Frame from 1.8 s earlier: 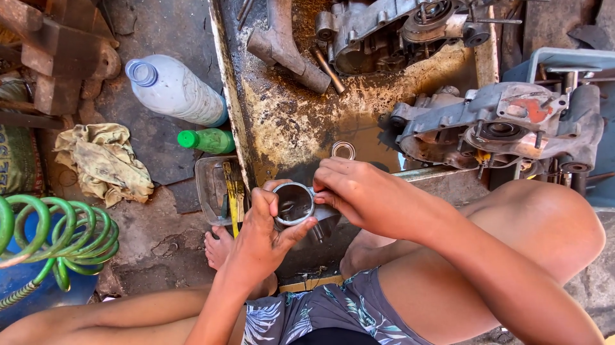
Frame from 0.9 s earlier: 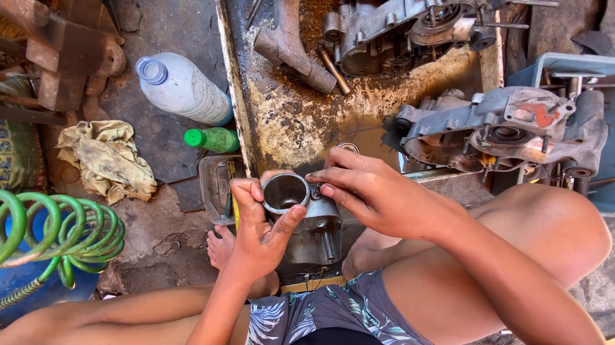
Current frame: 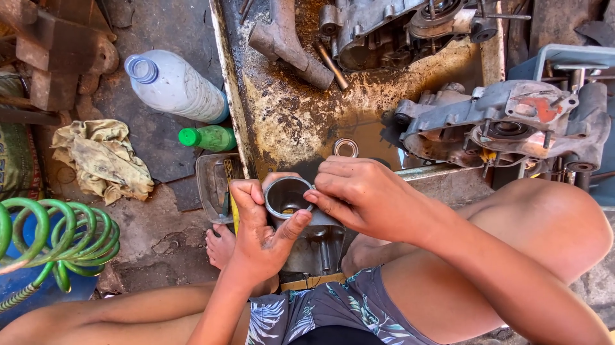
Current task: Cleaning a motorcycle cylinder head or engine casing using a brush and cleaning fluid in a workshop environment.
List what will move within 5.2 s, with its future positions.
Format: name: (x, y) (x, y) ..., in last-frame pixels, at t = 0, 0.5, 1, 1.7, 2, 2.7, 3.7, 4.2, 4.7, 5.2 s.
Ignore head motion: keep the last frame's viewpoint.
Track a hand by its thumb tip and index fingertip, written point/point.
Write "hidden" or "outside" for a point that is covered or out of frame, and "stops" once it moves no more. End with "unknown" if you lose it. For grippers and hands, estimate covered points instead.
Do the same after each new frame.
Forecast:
grey metal engine casing with round tube opening: (306, 224) (298, 206) (298, 205) (294, 205) (293, 206) (312, 229) (310, 242) (308, 251) (308, 255) (307, 263)
left hand: (305, 210)/(263, 202) (307, 217)/(265, 209) (308, 215)/(261, 209) (308, 218)/(259, 212) (309, 221)/(257, 216) (296, 197)/(264, 187) (293, 186)/(262, 181) (299, 184)/(270, 179) (295, 181)/(267, 178) (292, 167)/(269, 172)
right hand: (309, 193)/(333, 205) (317, 186)/(334, 200) (326, 201)/(328, 194) (323, 205)/(323, 195) (312, 200)/(324, 197) (320, 183)/(322, 185) (319, 181)/(326, 188) (313, 180)/(335, 189) (299, 167)/(336, 194) (319, 171)/(323, 187)

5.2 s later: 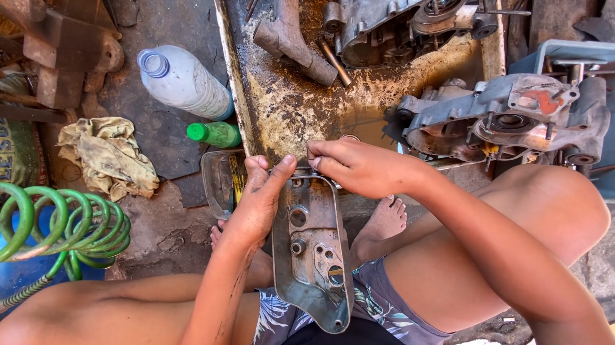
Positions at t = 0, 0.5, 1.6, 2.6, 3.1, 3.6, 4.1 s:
grey metal engine casing with round tube opening: (310, 247) (307, 235) (311, 208) (315, 208) stops
left hand: (296, 154)/(273, 161) (299, 168)/(271, 165) (302, 182)/(263, 174) (306, 175)/(272, 170) (309, 182)/(269, 176) (310, 177)/(271, 171) (309, 172)/(273, 169)
right hand: (322, 158)/(326, 174) (306, 148)/(353, 176) (324, 172)/(322, 167) (321, 160)/(329, 168) (318, 165)/(341, 185) (333, 161)/(339, 169) (321, 153)/(326, 161)

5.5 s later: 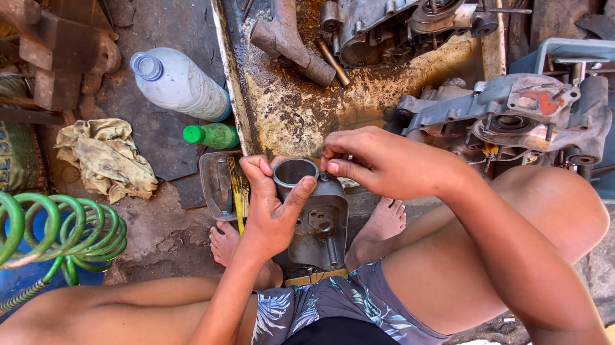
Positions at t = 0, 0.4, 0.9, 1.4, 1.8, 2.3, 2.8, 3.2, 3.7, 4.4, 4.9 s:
grey metal engine casing with round tube opening: (315, 212) (317, 214) (319, 213) (311, 206) (251, 157) (245, 160) (242, 158) (239, 156) stops
small dark scraping piece: hidden hidden hidden hidden (328, 148) (314, 155) (311, 152) (311, 146) (307, 146) (307, 141) hidden
left hand: (307, 178)/(273, 175) (312, 180)/(277, 177) (309, 175)/(275, 172) (301, 167)/(266, 167) (161, 151)/(168, 159) (158, 158)/(176, 169) (156, 160)/(173, 181) (157, 164)/(172, 187) (156, 164)/(170, 188) (172, 168)/(183, 191) (164, 164)/(176, 187)
right hand: (333, 165)/(341, 176) (314, 168)/(338, 176) (313, 162)/(341, 172) (309, 139)/(337, 160) (338, 153)/(331, 150) (323, 159)/(322, 154) (324, 167)/(322, 158) (322, 153)/(323, 140) (310, 148)/(319, 141) (316, 135)/(318, 163) (314, 137)/(308, 161)

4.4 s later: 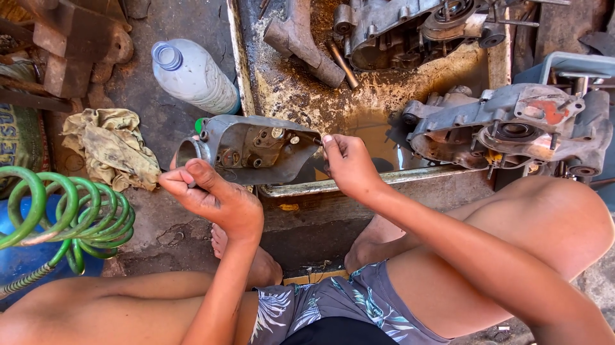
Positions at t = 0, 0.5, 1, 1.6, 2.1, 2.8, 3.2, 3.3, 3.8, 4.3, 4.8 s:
grey metal engine casing with round tube opening: (252, 149) (252, 149) (262, 157) (287, 140) (268, 150) (289, 171) (292, 156) (291, 152) (316, 167) (319, 185) (298, 193)
small dark scraping piece: (318, 142) hidden hidden (353, 116) (348, 124) (342, 134) (340, 136) (338, 137) (338, 135) (338, 133) (320, 150)
left hand: (189, 160)/(198, 184) (182, 156)/(192, 180) (173, 149)/(161, 145) (207, 131)/(245, 129) (184, 131)/(225, 121) (204, 135)/(254, 124) (247, 139)/(283, 139) (250, 139)/(285, 138) (266, 167)/(301, 181) (263, 162)/(289, 191) (253, 177)/(261, 173)
right hand: (327, 136)/(328, 163) (325, 138)/(318, 161) (343, 123)/(333, 131) (359, 122)/(351, 123) (329, 185)/(326, 172) (349, 138)/(339, 141) (351, 140)/(338, 143) (348, 139)/(337, 139) (351, 122)/(343, 119) (349, 133)/(337, 138) (322, 154)/(320, 152)

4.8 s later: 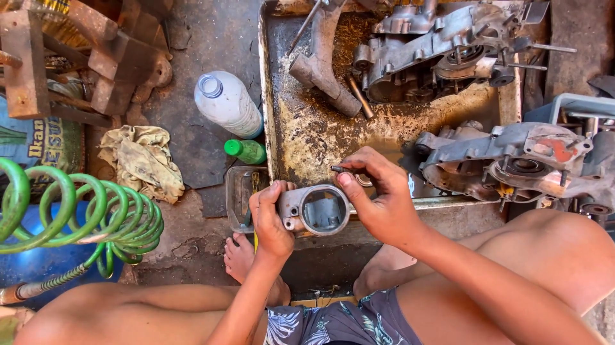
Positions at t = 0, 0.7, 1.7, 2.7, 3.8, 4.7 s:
grey metal engine casing with round tube opening: (313, 209) (310, 202) (311, 200) (316, 190) (320, 206) (336, 215)
small dark scraping piece: (339, 170) (312, 212) hidden hidden hidden hidden
left hand: (271, 192)/(280, 188) (274, 180)/(288, 215) (283, 179)/(293, 215) (285, 173)/(294, 206) (320, 175)/(316, 210) (309, 174)/(313, 214)
right hand: (340, 173)/(338, 171) (327, 216)/(320, 213) (318, 224)/(313, 214) (310, 212)/(325, 214) (332, 214)/(325, 206) (335, 193)/(340, 191)

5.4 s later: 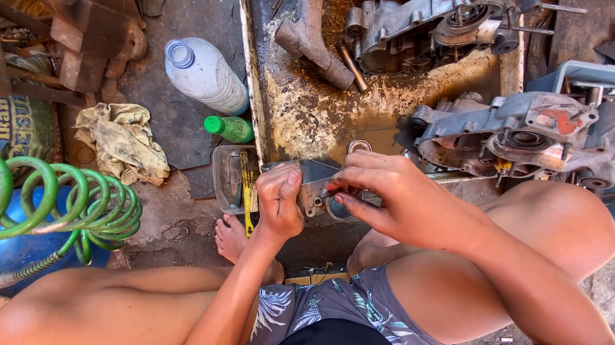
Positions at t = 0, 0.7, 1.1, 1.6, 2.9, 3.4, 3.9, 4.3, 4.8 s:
left hand: (296, 174)/(292, 197) (293, 170)/(290, 193) (286, 162)/(294, 188) (285, 157)/(294, 186) (290, 148)/(299, 188) (290, 147)/(298, 186) (294, 151)/(302, 189) (295, 150)/(306, 186) (313, 153)/(312, 194)
right hand: (343, 204)/(337, 192) (337, 202)/(336, 195) (330, 210)/(324, 202) (333, 212)/(320, 198) (311, 195)/(324, 190) (307, 203)/(325, 191) (303, 205)/(327, 189) (337, 209)/(331, 203) (325, 208)/(318, 197)

